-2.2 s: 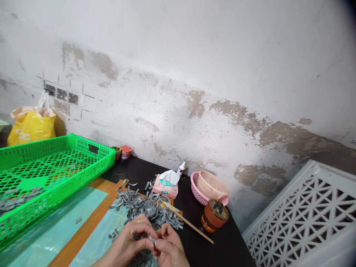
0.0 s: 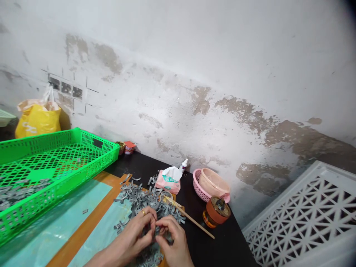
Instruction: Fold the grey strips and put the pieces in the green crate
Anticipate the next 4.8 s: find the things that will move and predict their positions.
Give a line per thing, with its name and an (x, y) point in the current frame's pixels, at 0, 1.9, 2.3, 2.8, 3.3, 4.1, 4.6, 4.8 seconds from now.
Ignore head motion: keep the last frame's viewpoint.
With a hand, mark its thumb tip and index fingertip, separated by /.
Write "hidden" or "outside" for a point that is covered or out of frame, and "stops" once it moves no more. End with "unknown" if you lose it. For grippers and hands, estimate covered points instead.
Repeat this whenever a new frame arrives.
grey strip: hidden hidden hidden hidden (163, 233) (156, 236) (157, 230) (156, 231)
right hand: (158, 237)/(156, 229) (170, 236)/(169, 234) (174, 237)/(167, 239) (172, 237)/(166, 239) (163, 232)/(167, 232) (157, 236)/(158, 242) (159, 231)/(159, 237) (158, 232)/(159, 237)

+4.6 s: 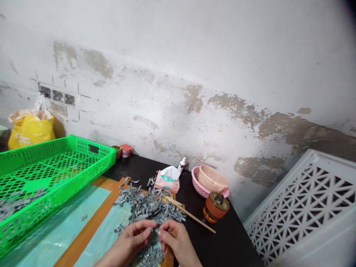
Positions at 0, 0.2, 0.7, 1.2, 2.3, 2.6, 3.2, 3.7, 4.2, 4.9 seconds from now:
grey strip: (156, 230) (156, 231) (157, 241) (157, 240) (154, 241) (155, 243) (157, 244) (156, 242) (156, 226) (155, 239)
left hand: (153, 229)/(155, 225) (154, 229)/(154, 229) (158, 238)/(157, 242) (159, 236)/(157, 242) (157, 235)/(155, 239) (157, 236)/(155, 241) (161, 237)/(158, 245) (160, 234)/(158, 244) (154, 228)/(155, 226) (160, 241)/(155, 239)
right hand: (158, 231)/(159, 237) (158, 232)/(159, 237) (157, 242)/(159, 244) (156, 242)/(158, 243) (158, 246)/(155, 245) (158, 250)/(156, 249) (155, 247)/(159, 245) (153, 243)/(158, 239) (160, 235)/(161, 237) (156, 244)/(157, 242)

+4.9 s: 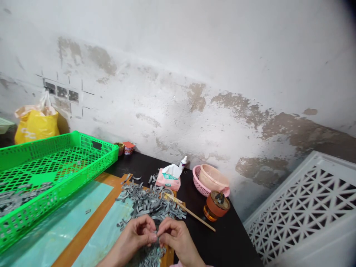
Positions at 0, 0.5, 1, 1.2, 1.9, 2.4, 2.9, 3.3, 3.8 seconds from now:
left hand: (161, 236)/(156, 234) (160, 232)/(159, 232) (160, 228)/(158, 233) (161, 229)/(159, 235) (159, 231)/(161, 234) (159, 230)/(161, 231) (160, 233)/(161, 234) (159, 233)/(156, 234) (158, 235)/(155, 238)
right hand: (157, 239)/(159, 237) (157, 233)/(161, 232) (155, 233)/(161, 231) (155, 233)/(161, 232) (159, 234)/(162, 233) (159, 232)/(161, 233) (157, 235)/(163, 231) (156, 236)/(162, 231) (156, 237)/(158, 233)

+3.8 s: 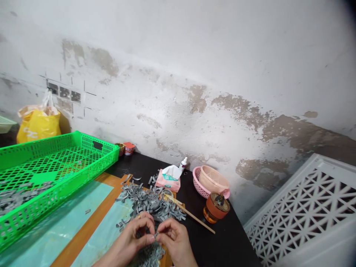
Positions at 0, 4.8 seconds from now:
right hand: (155, 238)/(157, 234) (162, 233)/(159, 227)

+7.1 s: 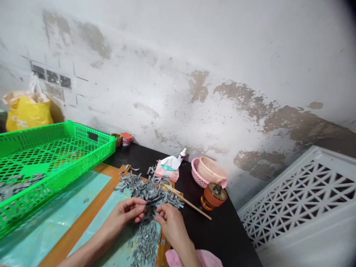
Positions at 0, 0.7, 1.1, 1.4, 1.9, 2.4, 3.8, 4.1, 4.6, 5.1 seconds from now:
grey strip: (156, 214) (155, 213) (156, 207) (152, 208) (149, 209) (147, 211) (147, 225) (149, 228) (149, 230) (148, 226)
left hand: (147, 207)/(147, 206) (148, 210)/(149, 211) (149, 211)/(147, 213) (148, 211)/(147, 211) (147, 211)/(145, 210) (147, 212)/(145, 213) (150, 224)/(148, 224) (151, 227)/(148, 227) (152, 229)/(149, 229) (151, 226)/(148, 226)
right hand: (160, 220)/(156, 216) (160, 214)/(159, 216) (160, 208)/(157, 210) (155, 210)/(153, 207) (153, 210)/(153, 206) (151, 211)/(151, 209) (150, 226)/(148, 229) (150, 228)/(152, 227) (149, 231)/(153, 229) (145, 228)/(148, 225)

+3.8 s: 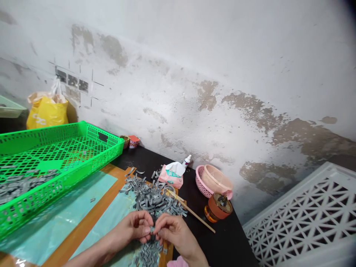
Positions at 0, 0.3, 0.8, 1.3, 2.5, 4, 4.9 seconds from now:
grey strip: (152, 230) (153, 234) (154, 236) (153, 231) (153, 220) (154, 222) (152, 224)
left hand: (155, 229)/(152, 229) (157, 233)/(153, 233) (157, 235)/(154, 235) (156, 232)/(152, 231) (152, 221)/(151, 221) (156, 223)/(157, 224) (155, 224)/(156, 226)
right hand: (156, 232)/(153, 234) (154, 233)/(156, 233) (154, 236)/(157, 235) (150, 233)/(153, 230) (153, 226)/(154, 222) (154, 225)/(160, 217) (155, 226)/(158, 219)

